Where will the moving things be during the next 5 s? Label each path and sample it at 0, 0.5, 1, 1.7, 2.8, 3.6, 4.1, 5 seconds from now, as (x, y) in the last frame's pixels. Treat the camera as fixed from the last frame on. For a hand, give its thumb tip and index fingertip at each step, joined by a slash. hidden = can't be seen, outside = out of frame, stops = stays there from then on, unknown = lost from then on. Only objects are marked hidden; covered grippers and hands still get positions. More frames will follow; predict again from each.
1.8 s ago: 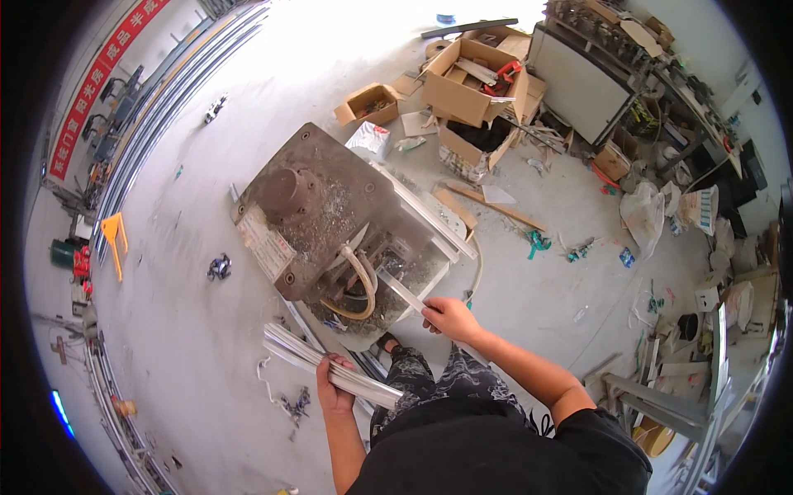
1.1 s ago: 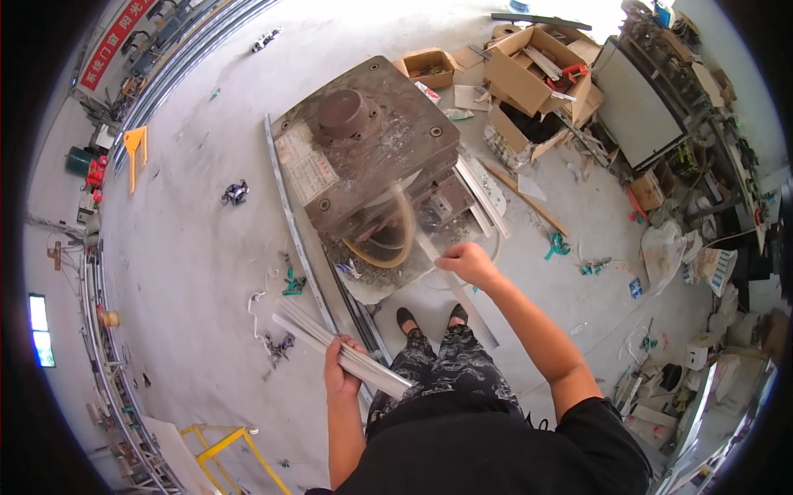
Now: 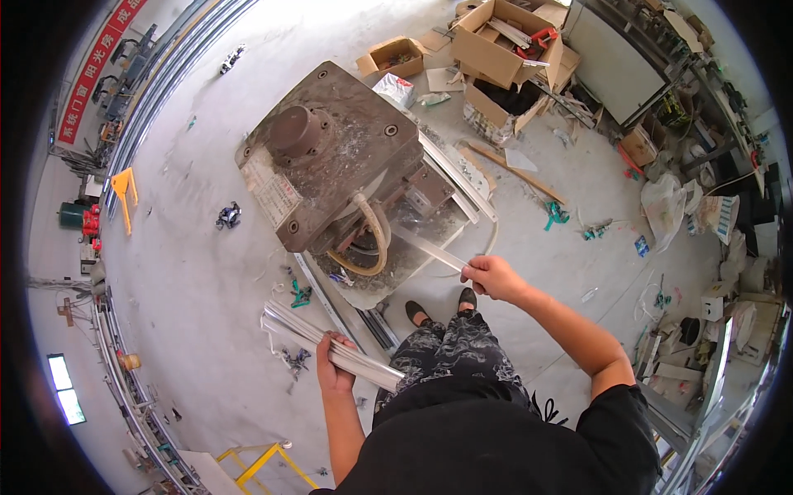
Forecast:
bundle of aluminum strips: (330, 349) (340, 352) (320, 327) (312, 304) (343, 332) (347, 324) (357, 315) (329, 332)
aluminum strip: (436, 252) (417, 257) (422, 255) (440, 257) (454, 283) hidden hidden hidden
left hand: (326, 338)/(331, 336) (337, 343)/(340, 340) (319, 319)/(323, 315) (317, 298)/(327, 292) (344, 327)/(353, 322) (357, 322)/(365, 312) (366, 310)/(376, 303) (327, 326)/(330, 320)
right hand: (466, 270)/(467, 283) (436, 279)/(435, 293) (443, 276)/(441, 289) (451, 275)/(448, 287) (487, 314)/(486, 310) (394, 334)/(402, 327) (412, 336)/(418, 336) (486, 276)/(492, 282)

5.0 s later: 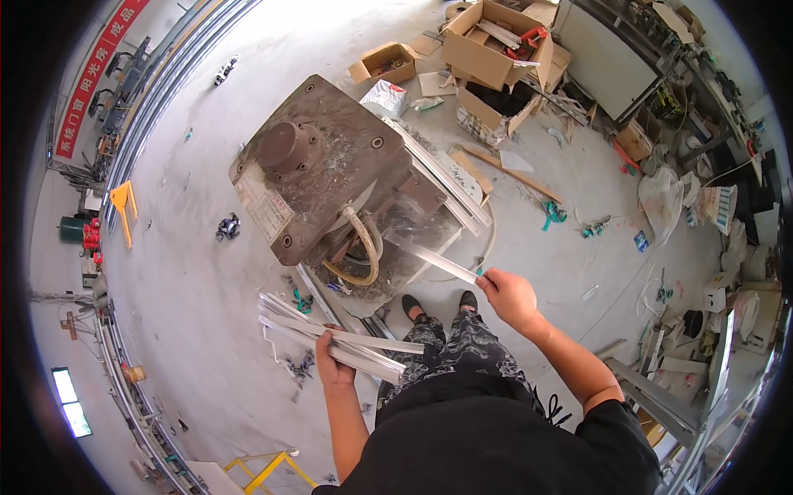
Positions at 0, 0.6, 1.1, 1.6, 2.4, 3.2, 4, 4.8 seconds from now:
bundle of aluminum strips: (330, 340) (349, 338) (338, 336) (286, 310) (339, 355) (343, 372) (329, 348) (343, 364)
aluminum strip: (440, 261) (424, 270) (415, 264) (427, 264) (437, 284) (461, 314) (447, 292) (418, 261)
left hand: (327, 334)/(330, 328) (346, 331)/(350, 327) (335, 326)/(341, 322) (283, 302)/(289, 298) (336, 346)/(342, 344) (342, 365)/(346, 361) (327, 340)/(334, 338) (339, 356)/(344, 352)
right hand: (482, 280)/(488, 286) (459, 294)/(468, 303) (441, 286)/(449, 294) (451, 288)/(457, 294) (428, 276)/(433, 274) (458, 315)/(465, 317) (466, 315)/(456, 295) (441, 280)/(438, 275)

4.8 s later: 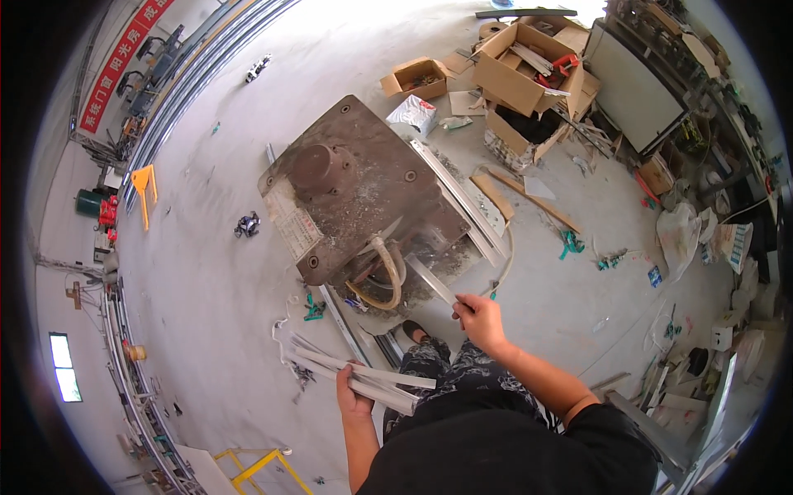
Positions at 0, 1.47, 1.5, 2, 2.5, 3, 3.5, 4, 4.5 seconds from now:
bundle of aluminum strips: (352, 376) (364, 366) (364, 368) (349, 360) (325, 345) (347, 341) (336, 348) (345, 352) (353, 351)
aluminum strip: (436, 285) (438, 283) (439, 284) (447, 297) (481, 205) hidden hidden hidden hidden
aluminum strip: hidden hidden hidden hidden hidden hidden (470, 311) (465, 287) (446, 295)
left hand: (348, 368)/(353, 365) (363, 357)/(371, 356) (366, 360)/(374, 359) (350, 354)/(356, 350) (327, 343)/(328, 332) (361, 337)/(364, 331) (340, 340)/(342, 335) (343, 344)/(345, 340) (354, 343)/(355, 339)
right hand: (457, 305)/(454, 300) (471, 327)/(466, 334) (473, 328)/(467, 335) (475, 332)/(475, 334) (505, 239)/(509, 239) (394, 355)/(398, 348) (496, 341)/(505, 346) (494, 310)/(505, 313) (477, 328)/(486, 334)

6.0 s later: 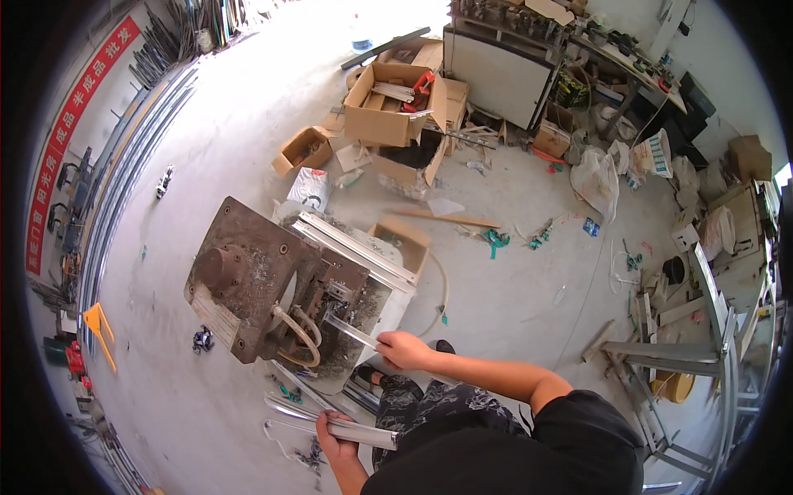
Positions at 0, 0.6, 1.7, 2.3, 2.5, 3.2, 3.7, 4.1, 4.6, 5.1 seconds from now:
bundle of aluminum strips: (330, 424) (329, 433) (322, 427) (331, 430) (308, 415) (262, 390) (326, 419) (323, 423) (299, 430) (313, 408)
aluminum strip: (359, 335) (391, 342) (377, 329) (366, 337) (373, 333) (370, 328) (365, 331) (367, 333) (432, 289) hidden
left hand: (322, 414)/(327, 416) (321, 421)/(326, 423) (316, 416)/(319, 417) (323, 418)/(327, 420) (302, 408)/(306, 406) (259, 383)/(262, 379) (324, 414)/(326, 407) (322, 420)/(323, 411) (297, 427)/(297, 419) (317, 406)/(323, 393)
right hand: (377, 346)/(384, 353) (377, 338)/(380, 333) (408, 339)/(412, 348) (391, 351)/(396, 362) (395, 348)/(399, 358) (398, 345)/(399, 353) (392, 347)/(396, 357) (394, 350)/(400, 354) (469, 316)/(473, 317) (412, 323)/(414, 320)

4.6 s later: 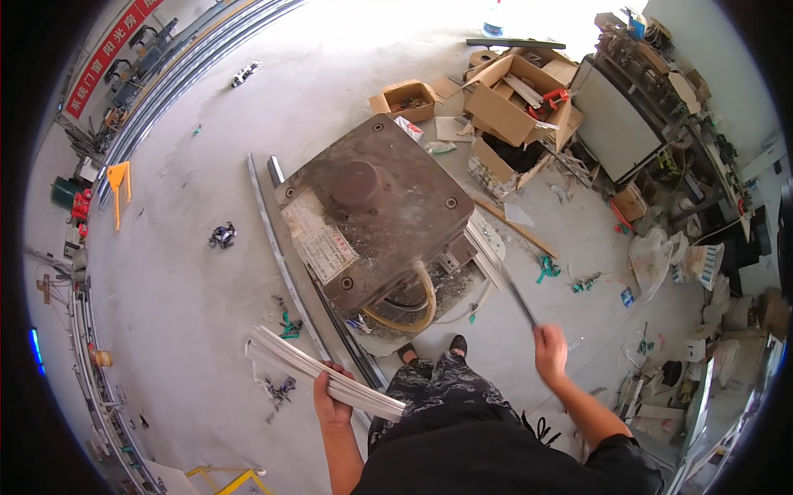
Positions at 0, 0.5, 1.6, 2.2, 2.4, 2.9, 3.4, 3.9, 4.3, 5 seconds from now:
bundle of aluminum strips: (325, 377) (353, 361) (384, 366) (360, 367) (354, 367) (356, 374) (367, 373) (322, 344) (304, 329) (365, 394)
aluminum strip: hidden hidden (414, 361) (461, 360) (468, 333) (462, 316) (441, 312) (450, 311) (450, 309) (444, 306)
left hand: (326, 374)/(326, 365) (362, 361)/(370, 349) (397, 370)/(401, 357) (368, 363)/(376, 353) (356, 362)/(363, 353) (358, 370)/(364, 359) (370, 368)/(376, 357) (322, 337)/(328, 328) (304, 322)/(311, 314) (362, 388)/(365, 378)
right hand: (536, 331)/(538, 333) (496, 318)/(498, 315) (430, 366)/(430, 370) (484, 388)/(477, 377) (488, 355)/(480, 349) (486, 339)/(481, 339) (461, 339)/(456, 339) (467, 335)/(463, 334) (470, 336)/(465, 337) (444, 309)/(444, 319)

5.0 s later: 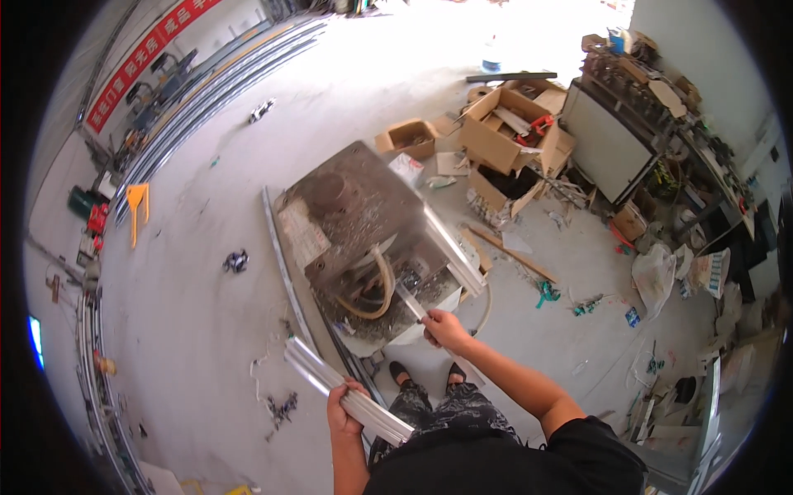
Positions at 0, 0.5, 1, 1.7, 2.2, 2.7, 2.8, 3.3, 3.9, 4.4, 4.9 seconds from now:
bundle of aluminum strips: (344, 394) (344, 394) (341, 389) (335, 382) (347, 379) (347, 381) (348, 382) (331, 362) (294, 321) (336, 366) (349, 374)
aluminum strip: (423, 316) (454, 347) (464, 359) (446, 333) (450, 327) (415, 318) (417, 317) (415, 316) (418, 310) (423, 322) (423, 324)
right hand: (422, 318)/(424, 328) (450, 350)/(446, 354) (485, 374)/(462, 367) (451, 336)/(440, 345) (453, 329)/(445, 340) (430, 338)/(430, 348) (427, 335)/(426, 346) (429, 335)/(425, 344) (437, 333)/(432, 341) (443, 353)/(440, 361) (445, 354)/(446, 363)

